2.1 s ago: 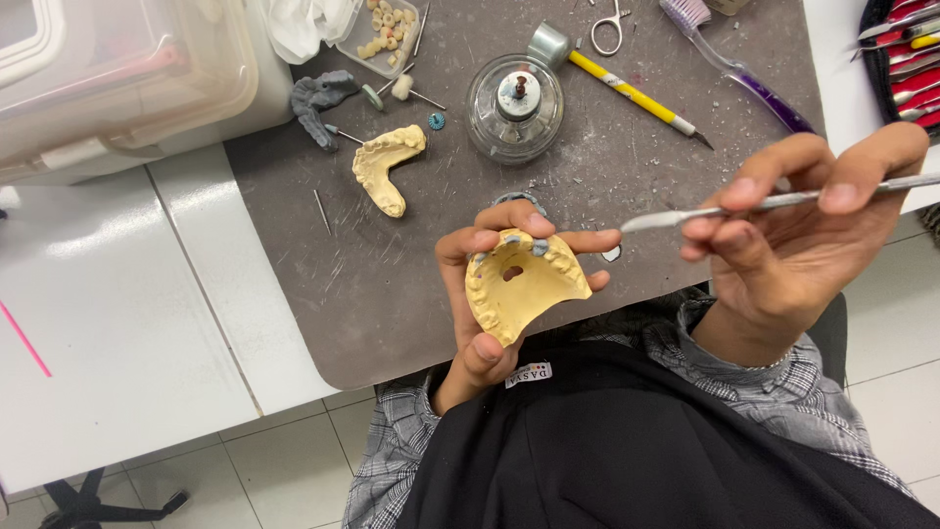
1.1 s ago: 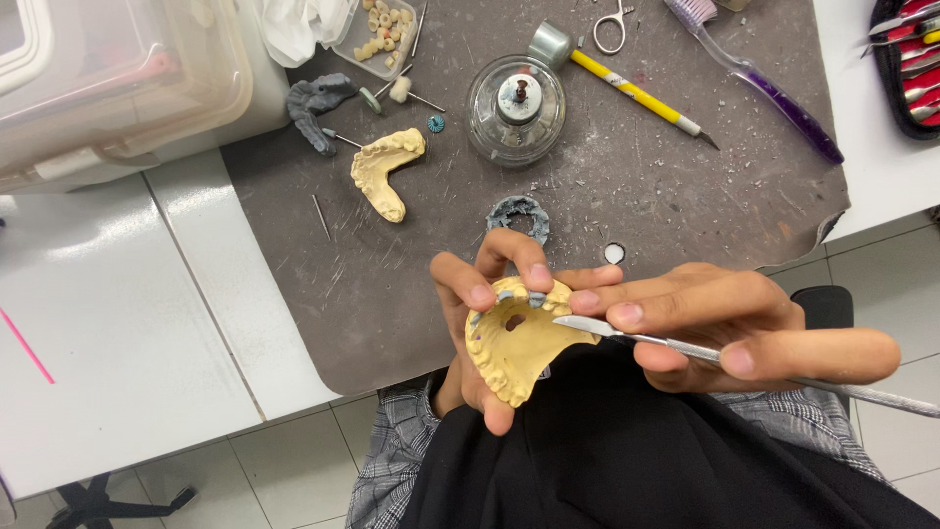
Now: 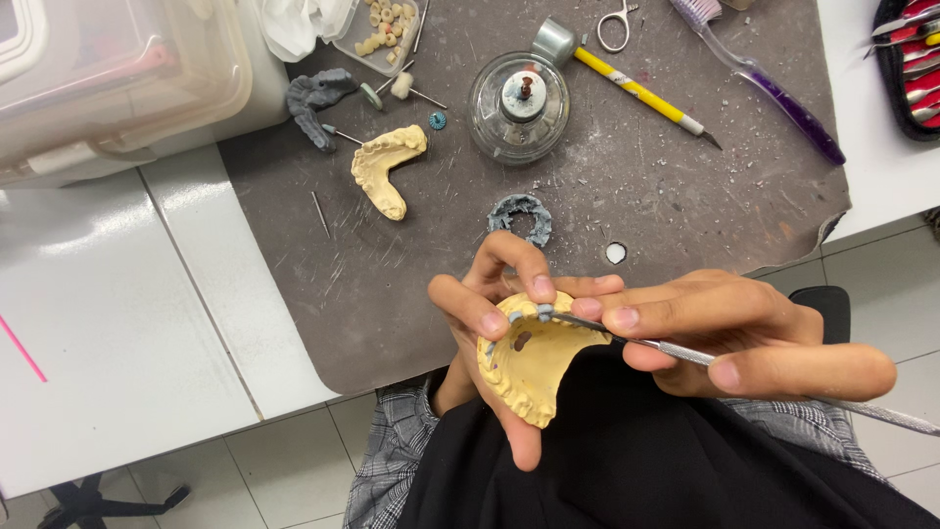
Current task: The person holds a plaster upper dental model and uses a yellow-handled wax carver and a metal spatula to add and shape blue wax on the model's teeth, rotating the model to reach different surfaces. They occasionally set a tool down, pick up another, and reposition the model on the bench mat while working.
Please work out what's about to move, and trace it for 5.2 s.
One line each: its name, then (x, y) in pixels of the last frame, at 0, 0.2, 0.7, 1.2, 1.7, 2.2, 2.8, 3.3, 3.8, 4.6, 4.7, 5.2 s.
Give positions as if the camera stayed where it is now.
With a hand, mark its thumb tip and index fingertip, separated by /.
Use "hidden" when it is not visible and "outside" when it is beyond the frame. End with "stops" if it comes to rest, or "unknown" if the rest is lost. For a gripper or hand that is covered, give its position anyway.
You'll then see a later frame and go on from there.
yellow plaster upper dental model with blue wax teeth: (530, 356) (530, 353) (529, 348) (529, 346) (527, 346) (528, 345) (538, 328) (501, 291) (484, 243) (505, 293) (507, 295) (517, 301)
double-ended metal wax spatula: (742, 369) (742, 368) (740, 359) (739, 359) (740, 356) (741, 357) (746, 369) (754, 225) (655, 180) (649, 171) stops
left hand: (531, 460)/(500, 323) (524, 461)/(500, 318) (516, 452)/(503, 310) (517, 450)/(502, 309) (512, 447)/(501, 309) (513, 444)/(501, 307) (551, 417)/(496, 314) (442, 361)/(477, 231) (400, 267)/(459, 161) (481, 388)/(463, 251) (495, 391)/(464, 254) (535, 394)/(474, 278)
right hand: (639, 356)/(735, 340) (635, 354)/(737, 340) (639, 354)/(740, 333) (632, 349)/(735, 328) (635, 349)/(739, 327) (645, 345)/(739, 326) (740, 408)/(742, 333) (682, 184)/(718, 158) (602, 149)/(630, 134) (597, 144)/(623, 129) (600, 145)/(627, 127) (604, 150)/(631, 128)

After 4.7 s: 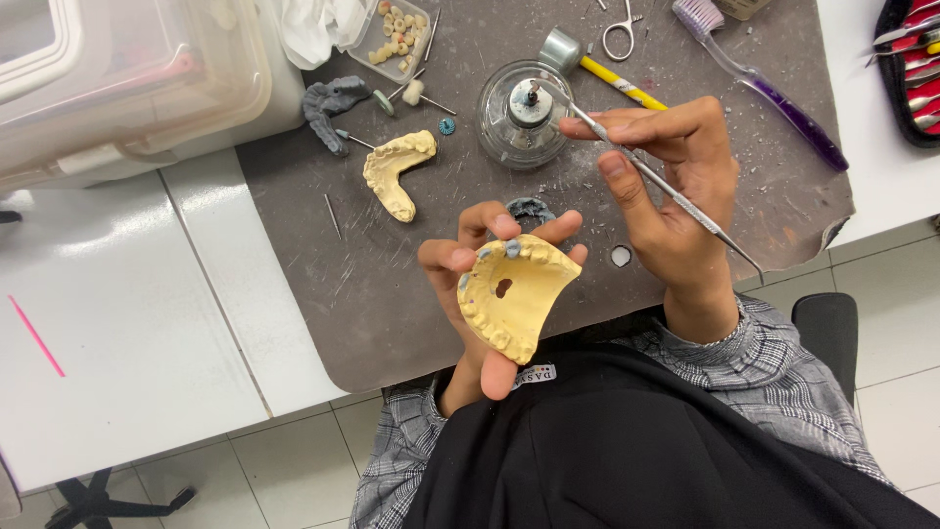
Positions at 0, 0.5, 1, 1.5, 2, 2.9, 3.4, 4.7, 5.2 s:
yellow plaster upper dental model with blue wax teeth: (514, 297) (524, 302) (548, 310) (547, 312) (545, 311) (546, 306) (541, 300) (548, 289) (548, 286)
double-ended metal wax spatula: (654, 176) (658, 176) (702, 364) (696, 375) (687, 373) (684, 366) (703, 354) (646, 359) (657, 351)
left hand: (501, 392)/(472, 256) (540, 395)/(481, 279) (582, 389)/(525, 319) (570, 384)/(523, 299) (570, 385)/(523, 298) (563, 380)/(527, 297) (551, 374)/(528, 267) (596, 361)/(512, 284) (592, 363)/(521, 293)
right hand: (606, 150)/(632, 132) (610, 155)/(636, 134) (640, 332)/(685, 330) (635, 345)/(688, 345) (624, 339)/(673, 347) (627, 336)/(676, 339) (652, 331)/(707, 315) (586, 337)/(637, 333) (612, 332)/(658, 328)

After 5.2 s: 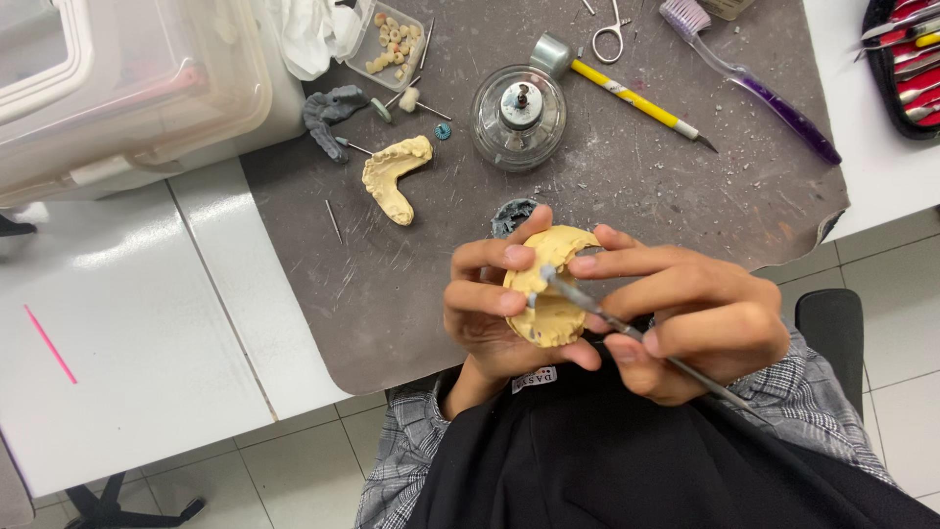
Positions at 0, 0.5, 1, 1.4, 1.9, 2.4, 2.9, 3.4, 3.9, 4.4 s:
yellow plaster upper dental model with blue wax teeth: (548, 287) (527, 254) (520, 277) (519, 275) (519, 277) (520, 280) (513, 290) (514, 293) (518, 285) (525, 270)
double-ended metal wax spatula: (656, 348) (653, 326) (657, 359) (652, 357) (652, 356) (660, 354) (683, 371) (682, 377) (693, 363) (644, 347)
left hand: (593, 363)/(520, 293) (526, 287)/(499, 230) (532, 307)/(492, 284) (530, 301)/(494, 281) (532, 301)/(495, 284) (533, 301)/(495, 288) (543, 349)/(498, 316) (557, 335)/(505, 325) (544, 329)/(495, 301) (513, 337)/(496, 280)
right hand: (611, 331)/(657, 325) (593, 296)/(617, 272) (585, 328)/(625, 321) (575, 327)/(609, 323) (572, 331)/(604, 322) (588, 321)/(616, 307) (594, 337)/(631, 329) (590, 333)/(627, 337) (598, 327)/(628, 327) (577, 321)/(609, 317)

